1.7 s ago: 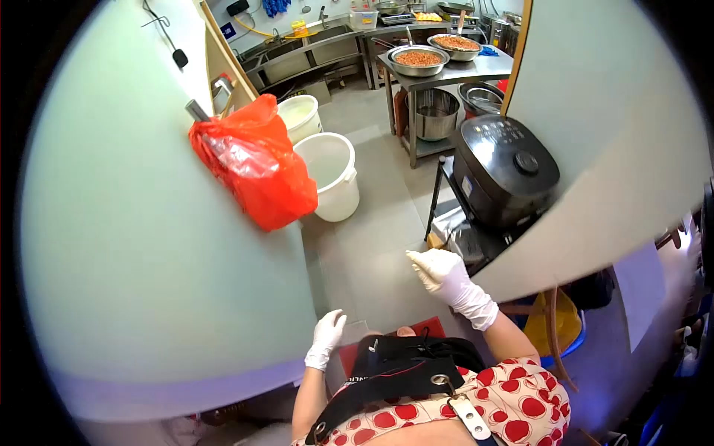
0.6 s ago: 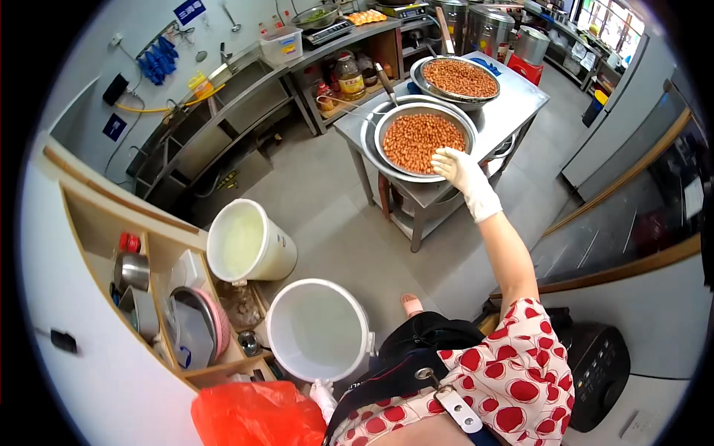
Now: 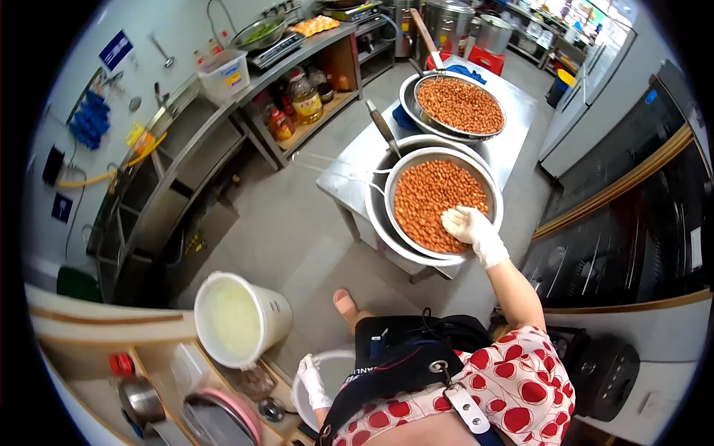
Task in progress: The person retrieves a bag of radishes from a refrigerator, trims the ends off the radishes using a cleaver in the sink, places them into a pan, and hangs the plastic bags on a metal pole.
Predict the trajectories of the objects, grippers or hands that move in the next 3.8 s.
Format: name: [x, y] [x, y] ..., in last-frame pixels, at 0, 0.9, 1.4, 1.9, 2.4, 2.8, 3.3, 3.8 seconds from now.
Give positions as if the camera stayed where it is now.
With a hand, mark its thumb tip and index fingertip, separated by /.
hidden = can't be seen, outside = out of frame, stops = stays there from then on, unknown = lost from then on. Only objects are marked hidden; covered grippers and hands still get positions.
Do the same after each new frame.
clear plastic bin with blue handles: [223, 75] [223, 75] [223, 75] [224, 74] [229, 25] [322, 10] [403, 16] [488, 36]
left hand: [307, 357]/[310, 354] [227, 171]/[231, 170] [212, 135]/[214, 138] [209, 78]/[206, 79] [213, 29]/[211, 29] [288, 10]/[293, 8] [375, 7]/[376, 6] [463, 17]/[466, 17]
right hand: [458, 207]/[448, 209] [401, 68]/[401, 67] [339, 50]/[338, 49] [320, 45]/[317, 46] [330, 36]/[326, 36] [363, 45]/[360, 44] [445, 75]/[445, 75] [412, 57]/[413, 63]

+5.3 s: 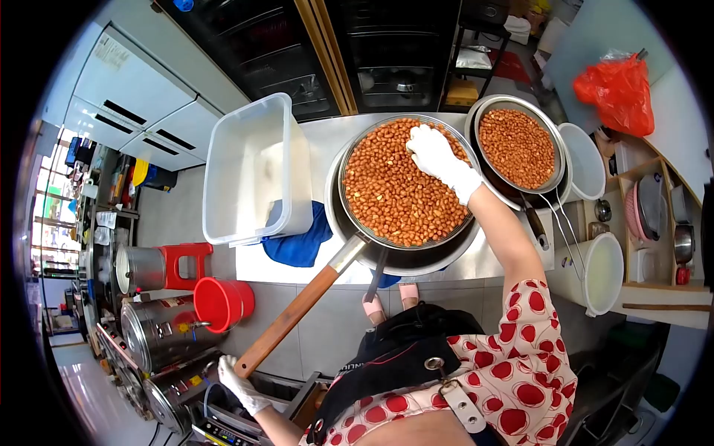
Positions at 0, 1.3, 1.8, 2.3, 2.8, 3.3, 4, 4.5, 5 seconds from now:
clear plastic bin with blue handles: [257, 173] [257, 173] [257, 173] [257, 173] [257, 173] [246, 164] [261, 117] [284, 106] [264, 124]
blue cloth: [297, 236] [297, 236] [297, 236] [297, 236] [297, 236] [304, 246] [237, 250] [275, 215] [271, 236]
left hand: [222, 357]/[223, 354] [316, 351]/[321, 351] [316, 348]/[319, 349] [300, 336]/[304, 336] [279, 295]/[274, 289] [302, 289]/[299, 280] [207, 213]/[213, 212] [269, 253]/[274, 240] [253, 254]/[249, 249]
right hand: [416, 154]/[415, 151] outside [483, 197]/[463, 211] [450, 233]/[437, 240] [288, 205]/[308, 195] [273, 172]/[276, 177] [307, 123]/[304, 129] [326, 118]/[326, 122] [297, 134]/[299, 134]

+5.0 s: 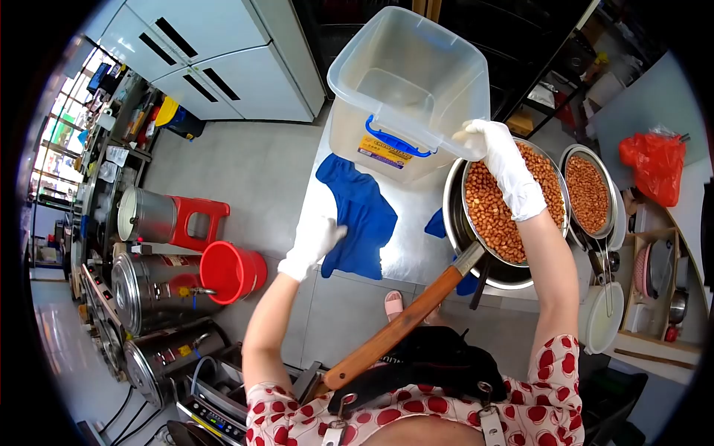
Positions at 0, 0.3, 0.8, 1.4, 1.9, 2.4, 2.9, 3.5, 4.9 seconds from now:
clear plastic bin with blue handles: [407, 95] [407, 91] [413, 79] [374, 143] [383, 140] stops
blue cloth: [357, 217] [360, 215] [358, 198] [362, 230] stops
left hand: [344, 235]/[336, 228] [349, 194]/[348, 198] [396, 207]/[405, 188] [347, 269]/[340, 255] [326, 354]/[321, 346] [371, 390]/[369, 382] [413, 369]/[412, 362] [336, 384]/[334, 375] [202, 263]/[207, 263]
right hand: [469, 126]/[462, 125] [470, 124]/[464, 121] [471, 113]/[465, 114] [431, 183]/[429, 175] [456, 198]/[469, 168] [479, 369]/[476, 362] [538, 334]/[537, 327] [401, 400]/[395, 392] [216, 268]/[223, 264]

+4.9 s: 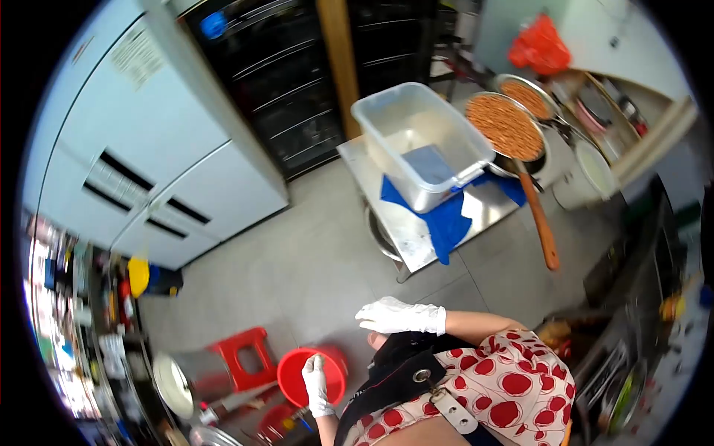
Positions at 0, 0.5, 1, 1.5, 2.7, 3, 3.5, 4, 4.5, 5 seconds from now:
pale refrigerator door with quilted lining: [61, 145] [61, 145] [61, 145] [61, 145] [50, 249] [55, 255] [60, 250] [57, 246] stops
pale refrigerator door with paper notice: [139, 111] [139, 111] [139, 111] [139, 111] [113, 116] [115, 117] [111, 123] [130, 151] [112, 153] [71, 135]
left hand: [318, 357]/[321, 355] [292, 304]/[291, 304] [211, 295]/[213, 298] [129, 232]/[127, 231] [94, 315]/[97, 314] [97, 325]/[98, 326] [97, 331]/[100, 331] [108, 307]/[112, 308] [127, 300]/[130, 304] [82, 182]/[81, 177]
right hand: [363, 325]/[363, 319] [331, 278]/[330, 272] [232, 250]/[234, 246] [166, 219]/[167, 216] [116, 174]/[120, 167] [117, 168]/[122, 169] [116, 168]/[119, 171] [130, 222]/[140, 216] [98, 239]/[100, 235] [100, 121]/[100, 119]

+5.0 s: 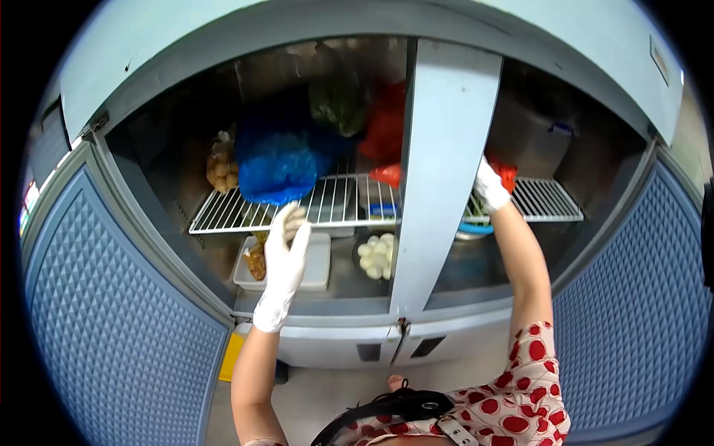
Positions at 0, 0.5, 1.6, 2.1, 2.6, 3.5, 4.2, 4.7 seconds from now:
pale refrigerator door with quilted lining: [117, 323] [117, 323] [117, 323] [117, 323] [117, 323] [117, 323] [117, 323] [163, 353]
large red plastic bag of radishes: [385, 125] [380, 131] [402, 100] [489, 133] [499, 131] [570, 313] outside hidden
clear bag of green vegetables: [338, 105] [341, 100] [362, 156] [366, 144] [376, 148] stops
left hand: [306, 226]/[297, 205] [336, 109]/[297, 105] [354, 174]/[349, 166] [379, 157]/[362, 161] [522, 273]/[533, 250] [330, 375]/[327, 367] [260, 434]/[263, 433] [270, 438]/[274, 436]
right hand: [445, 129]/[438, 122] [414, 121]/[410, 117] [460, 124]/[457, 115] [477, 72]/[476, 60] [502, 63]/[494, 67] [639, 240]/[632, 235] [632, 436]/[629, 426] unknown

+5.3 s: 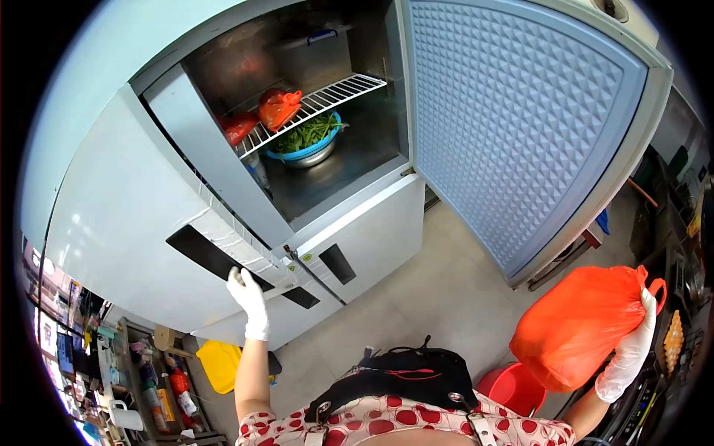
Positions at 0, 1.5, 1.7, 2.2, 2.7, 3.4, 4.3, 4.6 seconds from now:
pale refrigerator door with quilted lining: [145, 217] [162, 214] [162, 214] hidden hidden hidden hidden hidden
pale refrigerator door with paper notice: [530, 128] [304, 129] [316, 94] [316, 94] hidden hidden hidden hidden
large red plastic bag of radishes: [578, 327] [442, 329] [477, 325] [610, 275] [652, 272] [685, 263] [688, 224] [690, 232]
left hand: [243, 270]/[235, 269] [352, 304]/[348, 272] [330, 261]/[323, 234] [489, 197]/[491, 192] [586, 216]/[586, 219] [676, 238]/[676, 241] [678, 198]/[678, 200] [682, 203]/[681, 206]
right hand: [647, 293]/[634, 278] [501, 290]/[494, 291] [520, 285]/[513, 287] [626, 263]/[624, 257] [672, 276]/[670, 276] [690, 261]/[689, 261] [692, 222]/[691, 223] [695, 233]/[694, 234]

